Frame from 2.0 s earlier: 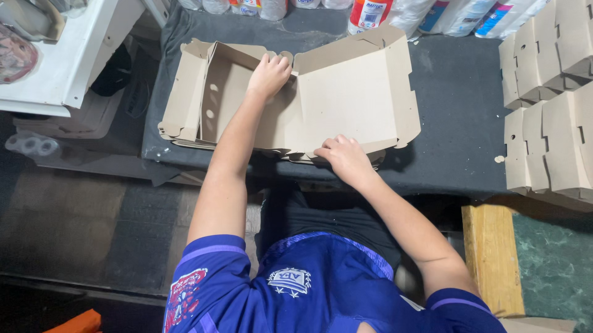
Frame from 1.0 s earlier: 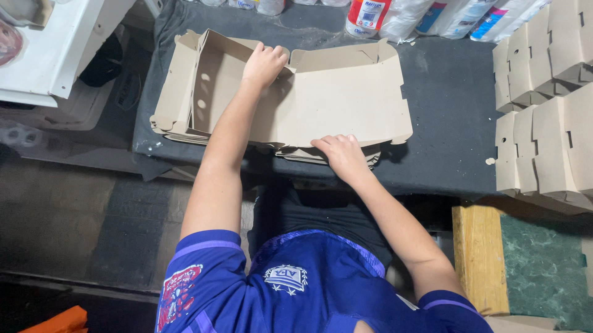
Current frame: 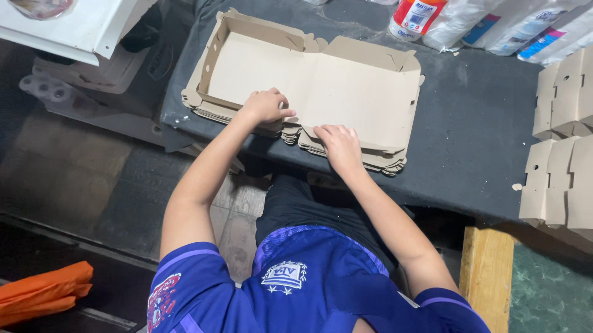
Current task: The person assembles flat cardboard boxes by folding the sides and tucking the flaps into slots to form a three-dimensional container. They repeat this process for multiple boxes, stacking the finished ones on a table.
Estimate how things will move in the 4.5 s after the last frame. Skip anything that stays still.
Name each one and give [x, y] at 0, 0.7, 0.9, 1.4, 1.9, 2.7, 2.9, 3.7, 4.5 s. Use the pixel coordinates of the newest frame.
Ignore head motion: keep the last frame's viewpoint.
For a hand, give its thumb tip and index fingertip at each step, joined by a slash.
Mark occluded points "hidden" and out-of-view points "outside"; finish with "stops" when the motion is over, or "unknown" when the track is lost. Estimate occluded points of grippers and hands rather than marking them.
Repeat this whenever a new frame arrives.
left hand: [296, 112]/[287, 108] [264, 98]/[257, 97] [214, 83]/[209, 79] [202, 75]/[199, 74] [202, 63]/[201, 61] [218, 39]/[212, 31] [212, 30]/[214, 29] [221, 47]/[222, 22] [223, 59]/[228, 56]
right hand: [324, 136]/[314, 131] [326, 144]/[325, 134] [305, 113]/[301, 109] [269, 111]/[267, 107] [267, 116]/[266, 109] stops

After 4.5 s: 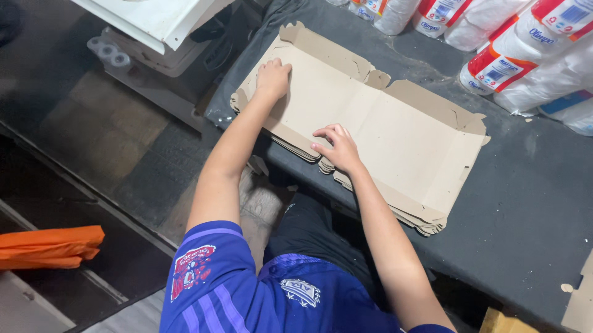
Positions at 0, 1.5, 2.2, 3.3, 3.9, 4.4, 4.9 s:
left hand: [281, 75]/[287, 72] [289, 123]/[286, 102] [376, 187]/[375, 162] [387, 203]/[394, 194] [445, 273]/[452, 268] [440, 275]/[448, 270] [436, 272]/[444, 268]
right hand: [312, 146]/[314, 136] [369, 164]/[367, 156] [410, 206]/[420, 191] [441, 230]/[457, 216] unknown

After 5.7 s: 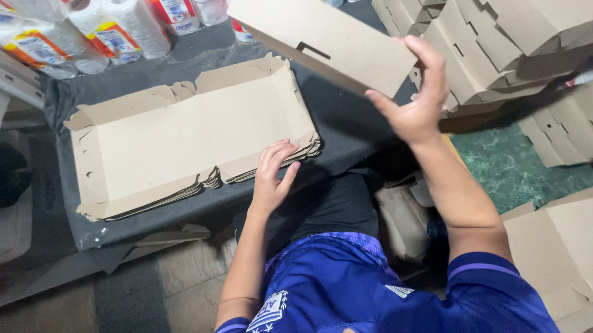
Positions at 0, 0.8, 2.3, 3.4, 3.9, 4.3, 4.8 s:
brown cardboard pizza box: [324, 42] [245, 113] [215, 121] [212, 121] [217, 121] [221, 119] [222, 120]
left hand: [297, 163]/[297, 148] [260, 132]/[234, 107] [151, 169]/[124, 161] [290, 144]/[297, 135] [283, 97]/[279, 93] [278, 69]/[280, 55] [280, 71]/[285, 71]
right hand: [368, 90]/[412, 40] [291, 117]/[286, 94] [309, 104]/[307, 93] [310, 136]/[309, 118] [324, 133]/[311, 121] [325, 142]/[313, 126] [325, 140]/[314, 127]

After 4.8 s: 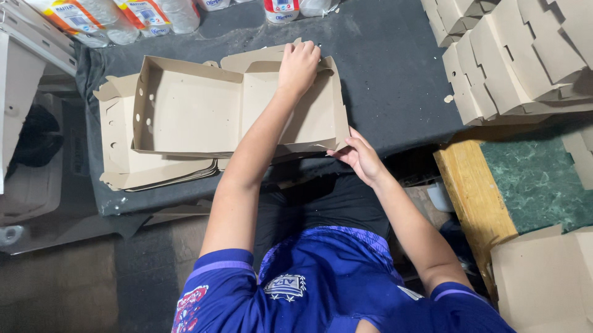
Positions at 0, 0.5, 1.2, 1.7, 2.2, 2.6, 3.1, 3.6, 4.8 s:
brown cardboard pizza box: [243, 106] [241, 106] [239, 110] [231, 114] [229, 115] [230, 115] [240, 109] stops
left hand: [308, 60]/[313, 60] [296, 64]/[300, 48] [239, 150]/[234, 145] [219, 152]/[223, 152] [220, 147]/[219, 145] [226, 112]/[221, 110] [216, 77]/[221, 77] [216, 80]/[220, 79] [141, 110]/[137, 102]
right hand: [346, 139]/[336, 123] [356, 133]/[345, 121] [341, 116]/[344, 103] [281, 145]/[278, 135] [270, 166]/[264, 157] [275, 169]/[268, 159] [297, 158]/[292, 147] [303, 149]/[295, 146] [245, 141]/[239, 138]

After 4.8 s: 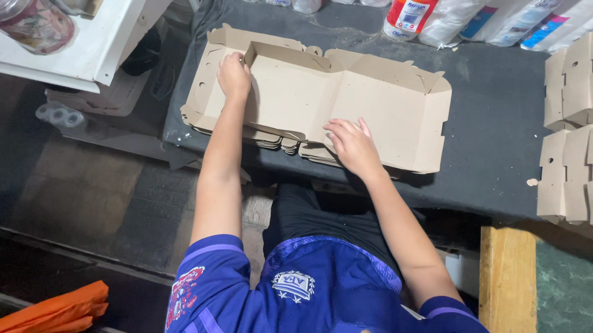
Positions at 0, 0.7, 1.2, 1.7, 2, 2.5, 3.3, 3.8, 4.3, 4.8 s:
brown cardboard pizza box: [329, 104] [327, 106] [329, 106] [327, 107] [327, 105] [329, 105] [326, 107] [309, 102] [302, 101] [302, 101]
left hand: [243, 65]/[242, 57] [247, 56]/[245, 55] [246, 56]/[250, 52] [228, 81]/[228, 75] [221, 95]/[226, 94] [222, 93]/[227, 88] [227, 105]/[227, 95] [204, 112]/[203, 91] [191, 107]/[196, 97] [214, 112]/[198, 100]
right hand: [331, 134]/[324, 129] [321, 142]/[306, 141] [325, 142]/[306, 141] [323, 144]/[306, 141] [322, 144]/[306, 141] [321, 143]/[306, 141] [304, 154]/[299, 140] [287, 137]/[280, 133] [278, 143]/[276, 127] [281, 160]/[278, 136]

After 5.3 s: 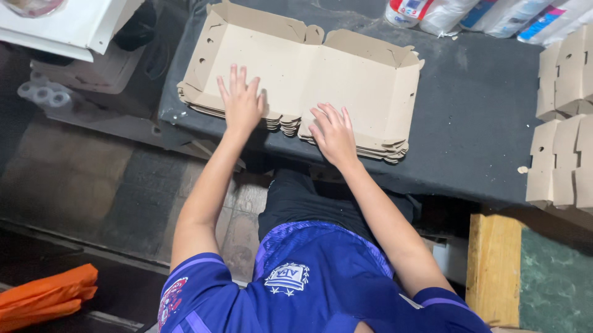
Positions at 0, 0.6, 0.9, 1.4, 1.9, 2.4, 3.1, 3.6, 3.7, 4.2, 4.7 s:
brown cardboard pizza box: hidden outside outside outside outside outside outside outside outside [408, 80] [387, 84]
left hand: [264, 93]/[258, 80] [369, 150]/[365, 129] [368, 153]/[366, 129] [372, 155]/[373, 136] [411, 179]/[419, 172] [411, 190]/[421, 182] [406, 183]/[416, 174] [404, 177]/[413, 166] [403, 173]/[413, 162] [397, 124]/[396, 84] [369, 117]/[359, 89]
right hand: [309, 127]/[311, 109] [381, 137]/[385, 124] [384, 142]/[385, 126] [396, 148]/[402, 131] outside outside outside outside outside [443, 125]/[476, 95] [435, 111]/[461, 84]

